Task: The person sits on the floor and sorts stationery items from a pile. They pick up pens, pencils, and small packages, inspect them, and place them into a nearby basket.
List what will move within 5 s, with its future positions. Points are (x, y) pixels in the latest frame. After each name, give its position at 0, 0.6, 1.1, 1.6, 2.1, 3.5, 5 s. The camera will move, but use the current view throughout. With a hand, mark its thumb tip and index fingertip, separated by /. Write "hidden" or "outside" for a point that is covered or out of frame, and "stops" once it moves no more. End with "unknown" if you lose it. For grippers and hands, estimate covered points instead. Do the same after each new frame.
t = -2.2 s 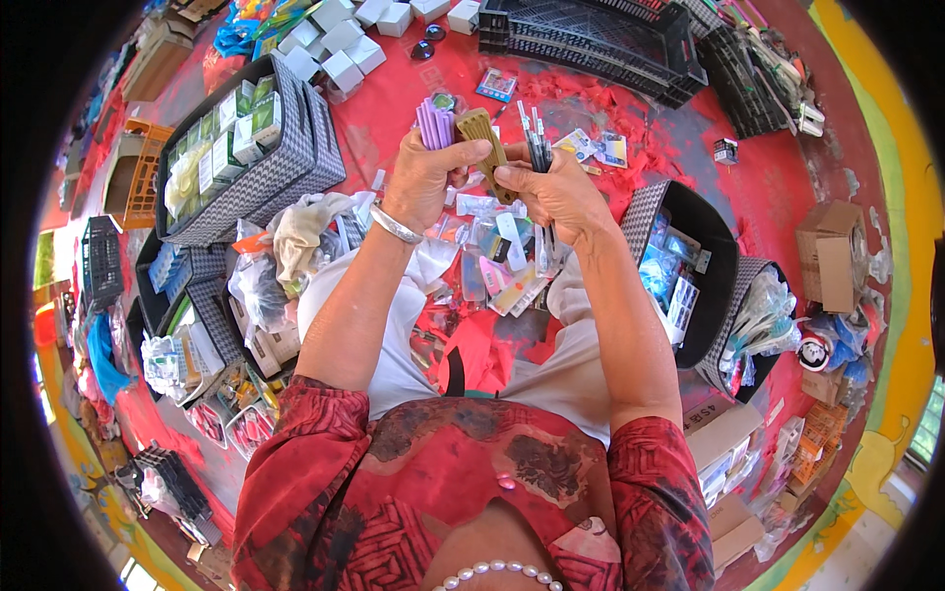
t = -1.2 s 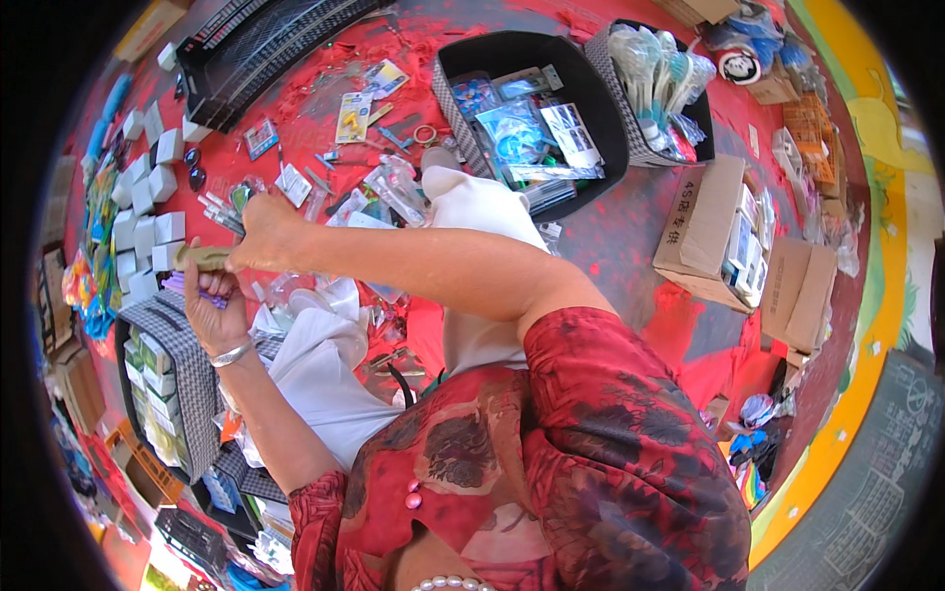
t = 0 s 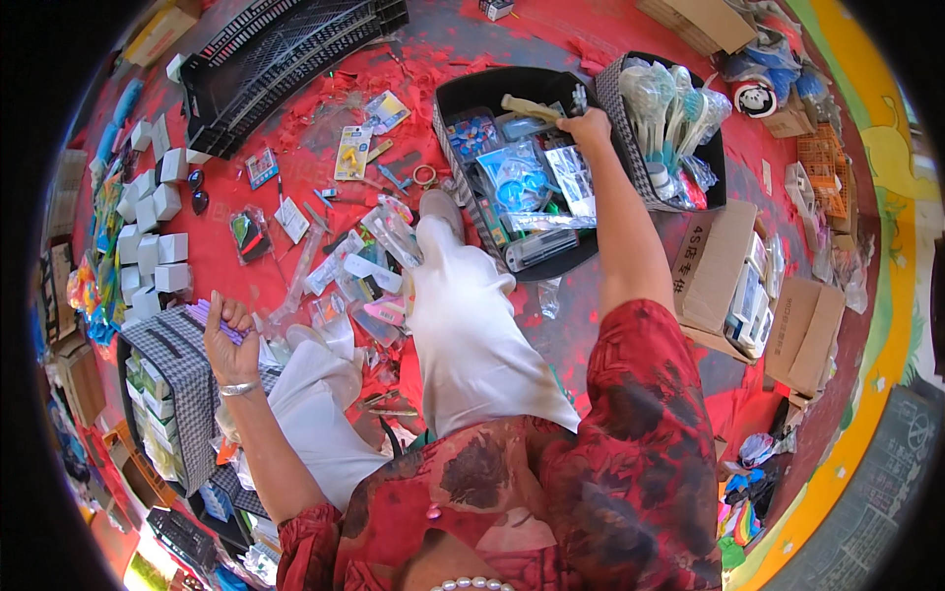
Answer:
bunch of purple pens: (224, 328) (207, 329) (173, 368) (181, 352) (174, 368) (342, 326) (318, 324)
bundle of thin black pen refills: (580, 103) (519, 110) (236, 291) (241, 281) (257, 350) (304, 232) (301, 226)
long white clear-wrapped packet: hidden (291, 299) hidden hidden hidden hidden (346, 259)
left hand: (212, 293)/(219, 306) (192, 301)/(212, 291) (179, 325)/(189, 305) (205, 314)/(212, 302) (196, 324)/(202, 290) (347, 321)/(347, 320) (336, 287)/(325, 275)
right hand: (566, 123)/(576, 127) (489, 79)/(490, 98) (193, 256)/(208, 281) (202, 257)/(216, 275) (229, 356)/(245, 367) (266, 207)/(283, 227) (282, 195)/(295, 222)

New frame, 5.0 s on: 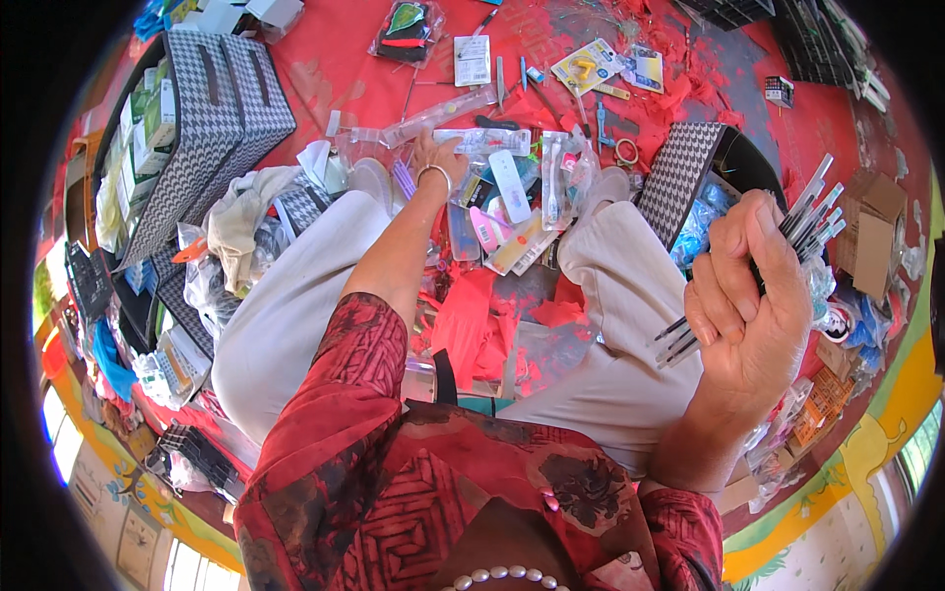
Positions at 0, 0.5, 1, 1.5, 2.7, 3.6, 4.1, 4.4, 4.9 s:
bundle of thin black pen refills: (760, 269) (773, 284) (722, 190) (580, 214) (535, 285) (378, 165) (370, 150) (372, 154) (372, 162)
long white clear-wrapped packet: (483, 142) (395, 119) (368, 98) (375, 104) stops
black, green and red item in clear bag: (405, 31) (405, 31) (405, 31) (405, 31) (405, 31) (405, 31) (405, 31) (407, 33) (379, 20)
dark pen with silver tip: (486, 21) (486, 21) (486, 21) (486, 21) (486, 21) (492, 13) (523, 41) stops
left hand: (452, 160)/(449, 138) (368, 149)/(358, 139) (385, 119)/(385, 125) (596, 302)/(598, 236) (574, 263)/(553, 290) (402, 153)/(418, 153) (393, 139)/(409, 145) (393, 145)/(409, 150) (392, 151)/(408, 156)
right hand: (770, 200)/(751, 243) (778, 227)/(766, 264) (728, 116)/(704, 175) (557, 110)/(557, 188) (587, 79)/(549, 109) (475, 39)/(473, 33) (441, 56)/(450, 52) (418, 64)/(429, 72) (434, 53)/(434, 52)

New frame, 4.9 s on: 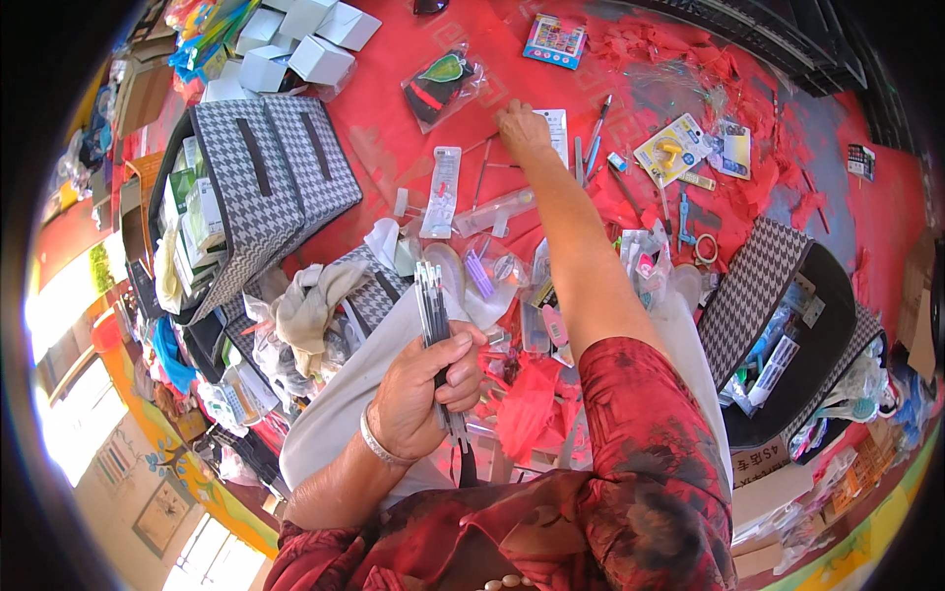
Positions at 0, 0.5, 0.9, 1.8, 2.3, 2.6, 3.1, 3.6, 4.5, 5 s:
bundle of thin black pen refills: (440, 347) (435, 338) (431, 342) (440, 354) (434, 339) (464, 317) (521, 308) (526, 320) (572, 379) (524, 357)
thin black pen refill: (478, 143) (451, 159) (485, 153) (489, 160) (495, 138) (502, 269) (562, 296) hidden hidden hidden
thin black pen refill: (481, 174) (481, 174) (475, 193) (498, 161) (506, 144) (546, 293) (611, 346) hidden hidden hidden
thin black pen refill: (503, 165) hidden hidden (497, 164) (507, 130) (534, 233) (564, 298) hidden hidden hidden
left hand: (460, 337)/(477, 338) (455, 319)/(470, 325) (446, 320)/(465, 327) (455, 333)/(473, 339) (451, 310)/(470, 312) (487, 282)/(506, 286) (561, 283)/(563, 305) (532, 270)/(545, 300) (600, 382)/(588, 379) (546, 323)/(549, 344)
right hand: (505, 123)/(505, 120) (488, 164)/(479, 158) (487, 173)/(483, 167) (506, 165)/(511, 159) (492, 148)/(490, 164) (521, 279)/(515, 307) (555, 321)/(546, 350) (619, 256)/(584, 291) (556, 346)/(529, 342) (647, 209)/(638, 206)

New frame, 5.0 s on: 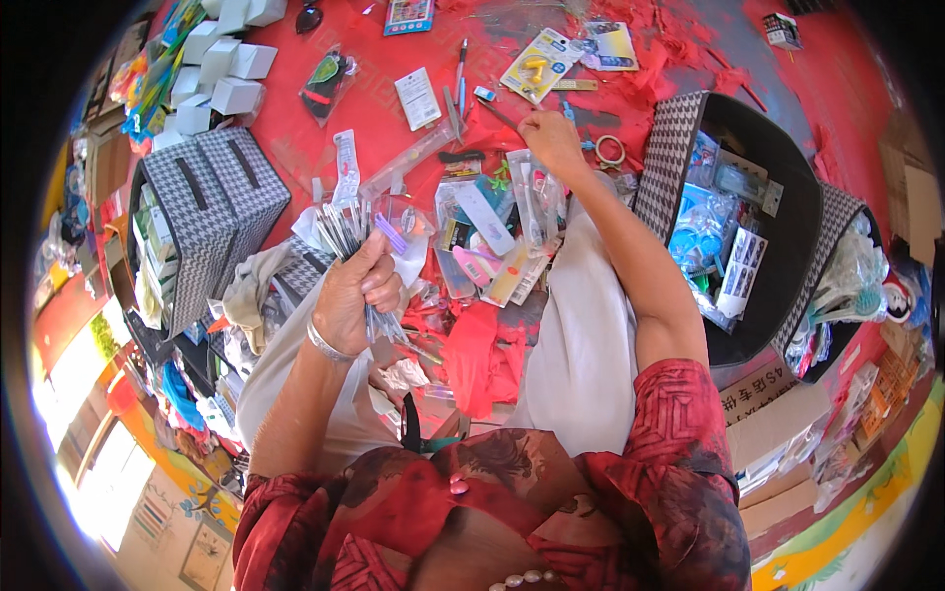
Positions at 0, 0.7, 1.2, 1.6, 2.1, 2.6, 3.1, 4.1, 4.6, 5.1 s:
bundle of thin black pen refills: (362, 269) (343, 270) (347, 271) (354, 249) (355, 243) (352, 254) (353, 257) (356, 259) (362, 258) (365, 257)
thin black pen refill: hidden (464, 120) (471, 140) (389, 168) (377, 244) hidden hidden hidden hidden hidden
blister card with yellow items: (540, 65) (540, 65) (540, 65) (540, 65) (540, 65) (541, 64) (524, 51) (442, 141) stops
short yellow ruler: (576, 84) (576, 84) (576, 84) (576, 84) (576, 84) (576, 84) (564, 80) (545, 73) (534, 88) (555, 90)
left hand: (375, 234)/(386, 254) (372, 259)/(371, 257) (362, 241)/(375, 250) (361, 211)/(380, 204) (354, 210)/(372, 225) (374, 225)/(371, 239) (377, 232)/(373, 240) (381, 239)/(379, 245) (384, 241)/(383, 246) (387, 242)/(386, 246)
right hand: (523, 127)/(518, 128) (477, 118)/(477, 117) (498, 139)/(501, 143) (449, 186)/(450, 201) (414, 260)/(415, 267) (529, 101)/(531, 111) (519, 92)/(526, 95) (571, 99)/(573, 87) (550, 112)/(552, 108) (528, 115)/(540, 112)

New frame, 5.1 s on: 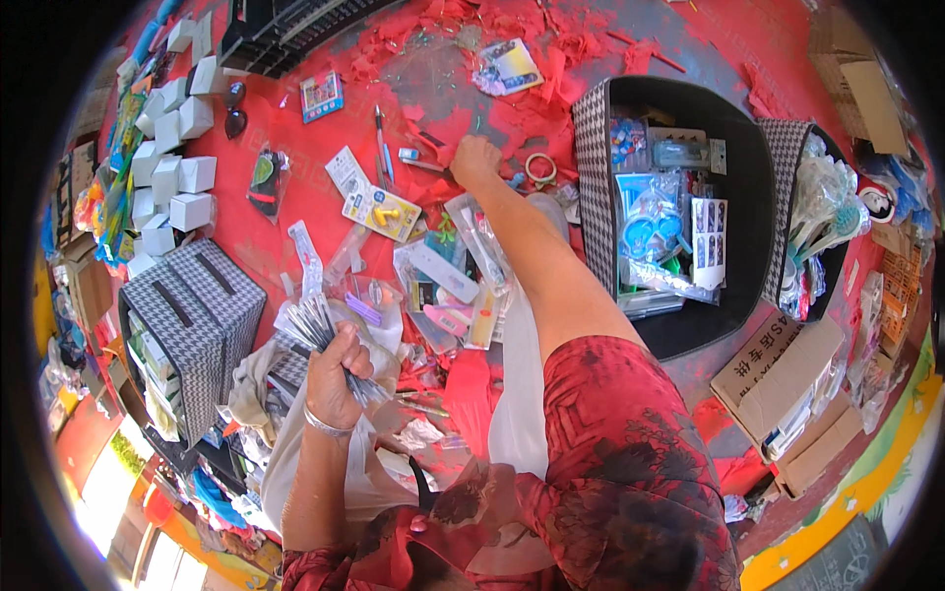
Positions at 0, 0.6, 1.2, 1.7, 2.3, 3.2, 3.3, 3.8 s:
bundle of thin black pen refills: (334, 344) (332, 348) (336, 345) (333, 346) (323, 341) (310, 333) (300, 338) (280, 362)
short yellow ruler: (474, 127) (387, 173) hidden hidden hidden hidden hidden hidden
flat black strip: (425, 165) (419, 166) (402, 173) (402, 173) (402, 173) (402, 173) (402, 173) hidden
pale bangle ring with green charm: (540, 168) (540, 168) (481, 124) (444, 118) (356, 303) (333, 326) (328, 328) (233, 407)
left hand: (349, 326)/(350, 330) (345, 324)/(351, 329) (349, 323)/(353, 330) (349, 325)/(354, 329) (330, 317)/(347, 311) (323, 321)/(350, 317) (320, 330)/(340, 320) (279, 336)/(290, 344)
right hand: (457, 160)/(468, 153) (430, 176)/(433, 171) (498, 125)/(491, 130) (473, 126)/(457, 128) (363, 291)/(363, 300) (372, 288)/(386, 303) (374, 281)/(389, 298) (319, 378)/(309, 363)

